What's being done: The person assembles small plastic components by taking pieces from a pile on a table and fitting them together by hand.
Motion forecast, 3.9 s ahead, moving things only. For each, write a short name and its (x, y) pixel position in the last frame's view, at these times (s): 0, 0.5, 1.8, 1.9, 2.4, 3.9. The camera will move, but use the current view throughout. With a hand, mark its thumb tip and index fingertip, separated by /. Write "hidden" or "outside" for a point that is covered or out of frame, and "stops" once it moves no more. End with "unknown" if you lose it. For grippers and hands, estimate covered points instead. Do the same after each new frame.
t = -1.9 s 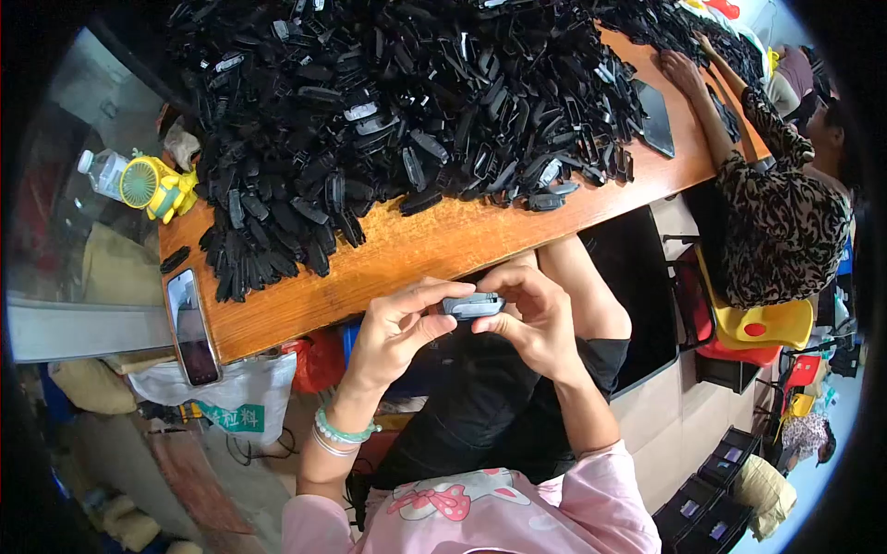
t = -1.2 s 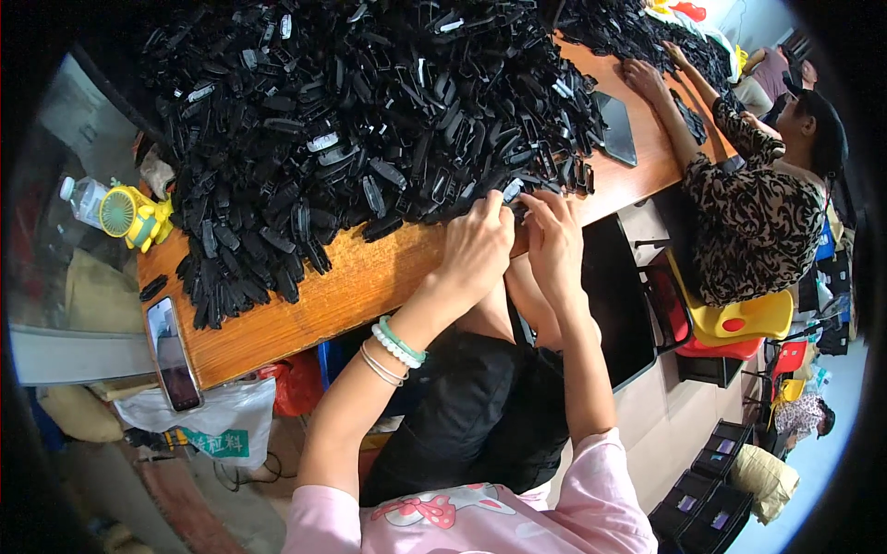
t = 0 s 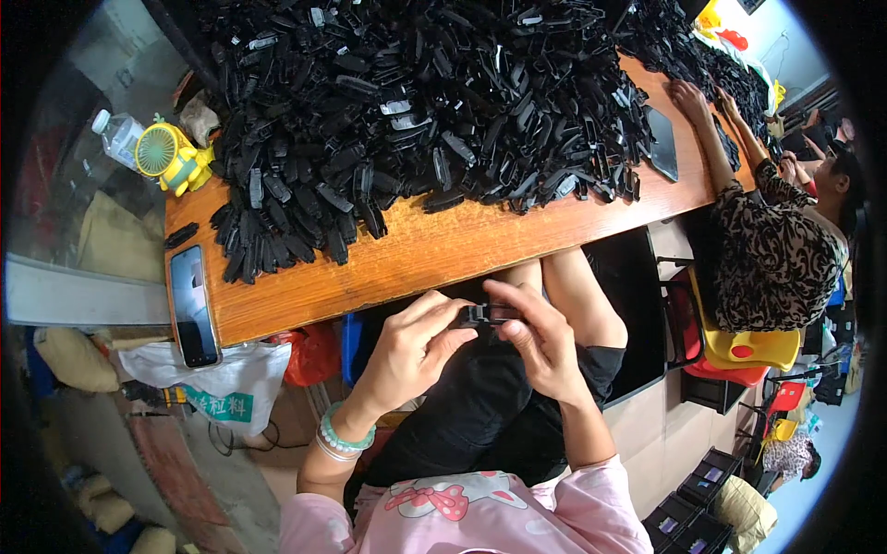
black plastic frame piece: (500, 314) (459, 310) hidden hidden hidden hidden
black plastic cover piece: hidden hidden hidden (557, 200) (520, 266) hidden
black plastic frame piece: hidden hidden (571, 191) (585, 196) (550, 274) hidden
left hand: (467, 331)/(462, 304) (466, 314)/(461, 286) (557, 207)/(551, 195) (561, 204)/(553, 198) (514, 281)/(515, 256) (451, 219)/(448, 207)
right hand: (502, 319)/(493, 280) (463, 328)/(463, 285) (571, 201)/(583, 200) (579, 202)/(593, 196) (547, 287)/(550, 249) (483, 294)/(484, 263)

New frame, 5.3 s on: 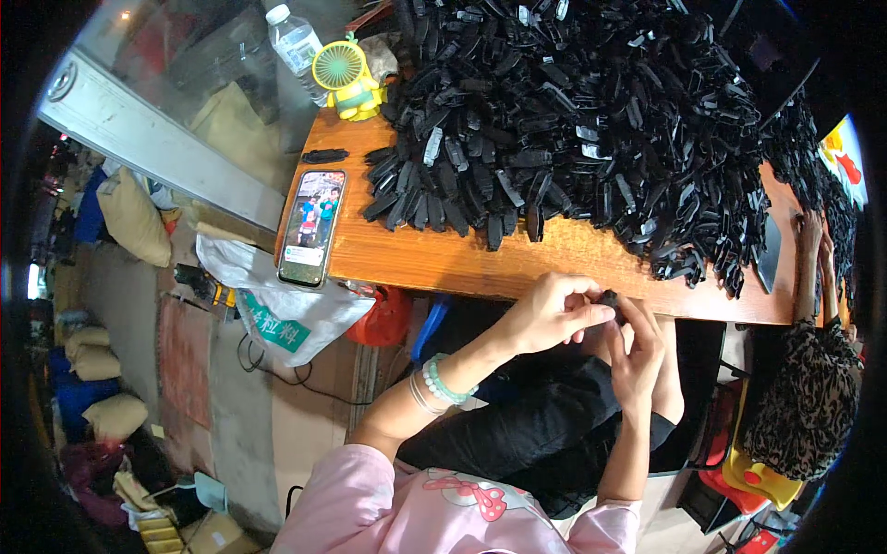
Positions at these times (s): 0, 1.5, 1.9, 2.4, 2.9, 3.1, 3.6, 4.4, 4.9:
black plastic cover piece: (607, 299) hidden (576, 351) hidden hidden hidden hidden hidden hidden
black plastic cover piece: hidden hidden hidden hidden hidden hidden (649, 238) (597, 321) (571, 317)
black plastic frame piece: hidden hidden hidden hidden (681, 264) (677, 281) (632, 305) (608, 328) (573, 322)
left hand: (606, 311)/(604, 303) (585, 340)/(594, 311) (569, 351)/(580, 345) (628, 265)/(634, 258) (627, 266)/(635, 249) (644, 249)/(653, 243) (643, 252)/(639, 234) (594, 332)/(595, 310) (573, 318)/(570, 316)
right hand: (615, 318)/(615, 293) (588, 351)/(601, 313) (568, 369)/(581, 353) (672, 267)/(671, 239) (672, 268)/(685, 263) (662, 284)/(695, 270) (635, 321)/(645, 296) (601, 346)/(613, 306) (575, 342)/(599, 303)

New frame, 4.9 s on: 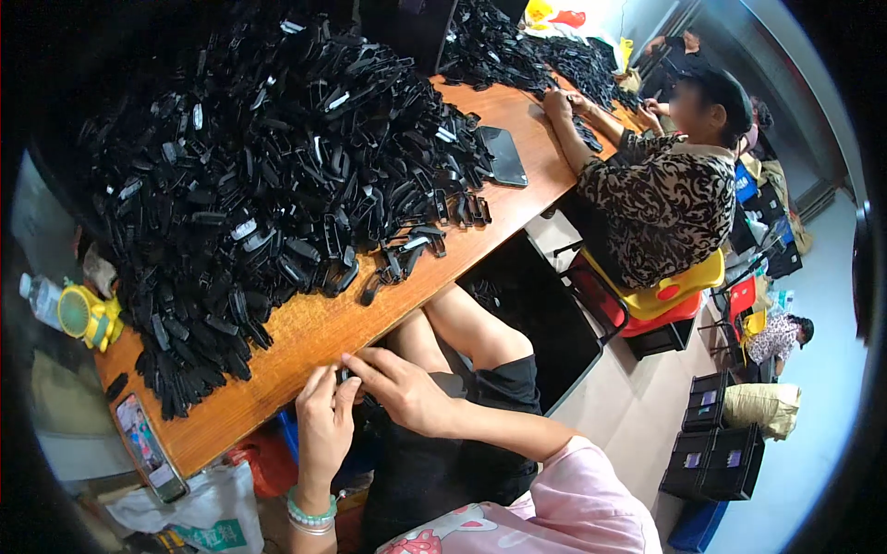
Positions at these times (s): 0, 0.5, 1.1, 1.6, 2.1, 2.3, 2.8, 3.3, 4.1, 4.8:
black plastic cover piece: hidden hidden hidden hidden (308, 327) (324, 339) (307, 336) (317, 358) (340, 368) (323, 387)
black plastic frame piece: hidden hidden hidden (335, 296) (326, 303) (328, 307) (321, 323) (339, 347) (347, 368) (327, 391)
left hand: (344, 376)/(343, 374) (334, 392)/(339, 377) (272, 337)/(270, 320) (292, 294)/(289, 286) (312, 336)/(303, 339) (328, 342)/(317, 341) (314, 343)/(305, 347) (321, 373)/(308, 346) (334, 377)/(324, 366) (316, 393)/(314, 373)
right hand: (368, 386)/(349, 350) (354, 394)/(347, 374) (367, 293)/(358, 278) (356, 297)/(342, 284) (348, 302)/(342, 291) (339, 302)/(331, 294) (332, 319)/(322, 308) (349, 358)/(333, 327) (365, 377)/(344, 347) (333, 407)/(328, 378)

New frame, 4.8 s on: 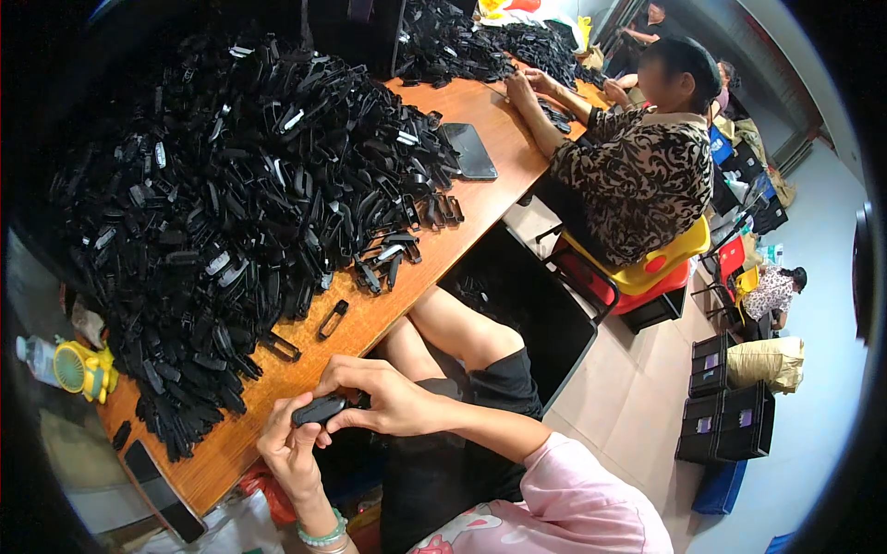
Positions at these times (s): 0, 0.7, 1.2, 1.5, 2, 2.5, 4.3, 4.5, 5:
black plastic frame piece: (333, 319) (333, 319) (349, 326) (349, 327) (339, 391) (340, 398) hidden hidden hidden
black plastic cover piece: hidden hidden (296, 309) (302, 380) (327, 399) (334, 401) hidden hidden hidden
black plastic frame piece: (280, 346) (280, 346) (280, 346) (280, 346) (280, 346) (280, 346) (333, 387) (326, 403) (300, 418)
black plastic cover piece: hidden hidden hidden hidden hidden hidden (327, 394) (325, 403) (296, 416)
left hand: (312, 417)/(308, 396) (290, 372)/(288, 365) (300, 316)/(286, 306) (300, 377)/(292, 370) (340, 412)/(321, 381) (339, 414)/(324, 399) (330, 408)/(316, 389) (329, 415)/(312, 399) (306, 411)/(297, 395)
right hand: (331, 428)/(322, 400) (357, 348)/(347, 334) (355, 337)/(347, 316) (359, 330)/(347, 309) (351, 398)/(327, 374) (361, 410)/(334, 380) (350, 388)/(331, 354) (350, 411)/(319, 385) (320, 424)/(300, 388)

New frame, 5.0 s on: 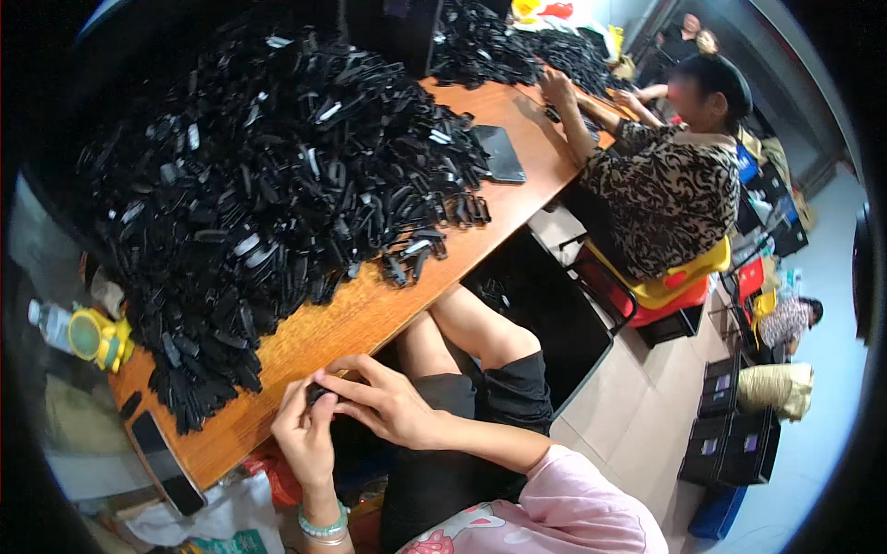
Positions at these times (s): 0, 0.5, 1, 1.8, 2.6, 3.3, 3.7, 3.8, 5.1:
left hand: (326, 392)/(319, 375) (302, 410)/(303, 401) (402, 456)/(396, 454) (435, 458)/(423, 451) (436, 459)/(425, 453) (439, 460)/(429, 454) (440, 459)/(430, 453) (439, 460)/(430, 454) (368, 387)/(365, 382)
right hand: (339, 405)/(324, 368) (341, 420)/(337, 404) (347, 397)/(344, 393) (357, 401)/(362, 399) (363, 406)/(367, 402) (367, 414)/(376, 409) (368, 414)/(378, 410) (365, 414)/(375, 410) (473, 520)/(452, 503)

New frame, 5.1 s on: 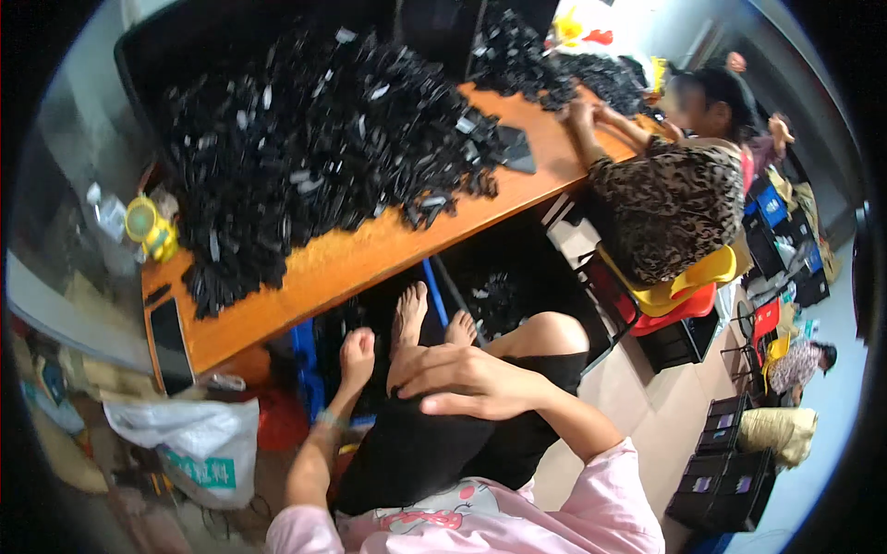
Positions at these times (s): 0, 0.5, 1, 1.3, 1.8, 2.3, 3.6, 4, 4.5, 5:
left hand: (370, 333)/(367, 329) (371, 347)/(375, 343) (370, 342)/(374, 340) (369, 345)/(372, 342) (371, 345)/(372, 342) (368, 346)/(370, 341) (423, 271)/(433, 274) (417, 278)/(427, 280) (438, 263)/(440, 264) (439, 279)/(436, 272)
right hand: (426, 412)/(412, 398) (503, 415)/(473, 406) (507, 404)/(474, 400) (505, 401)/(475, 399) (507, 400)/(476, 399) (508, 399)/(477, 397) (433, 373)/(433, 346) (432, 372)/(433, 346) (438, 372)/(439, 349) (435, 367)/(439, 350)

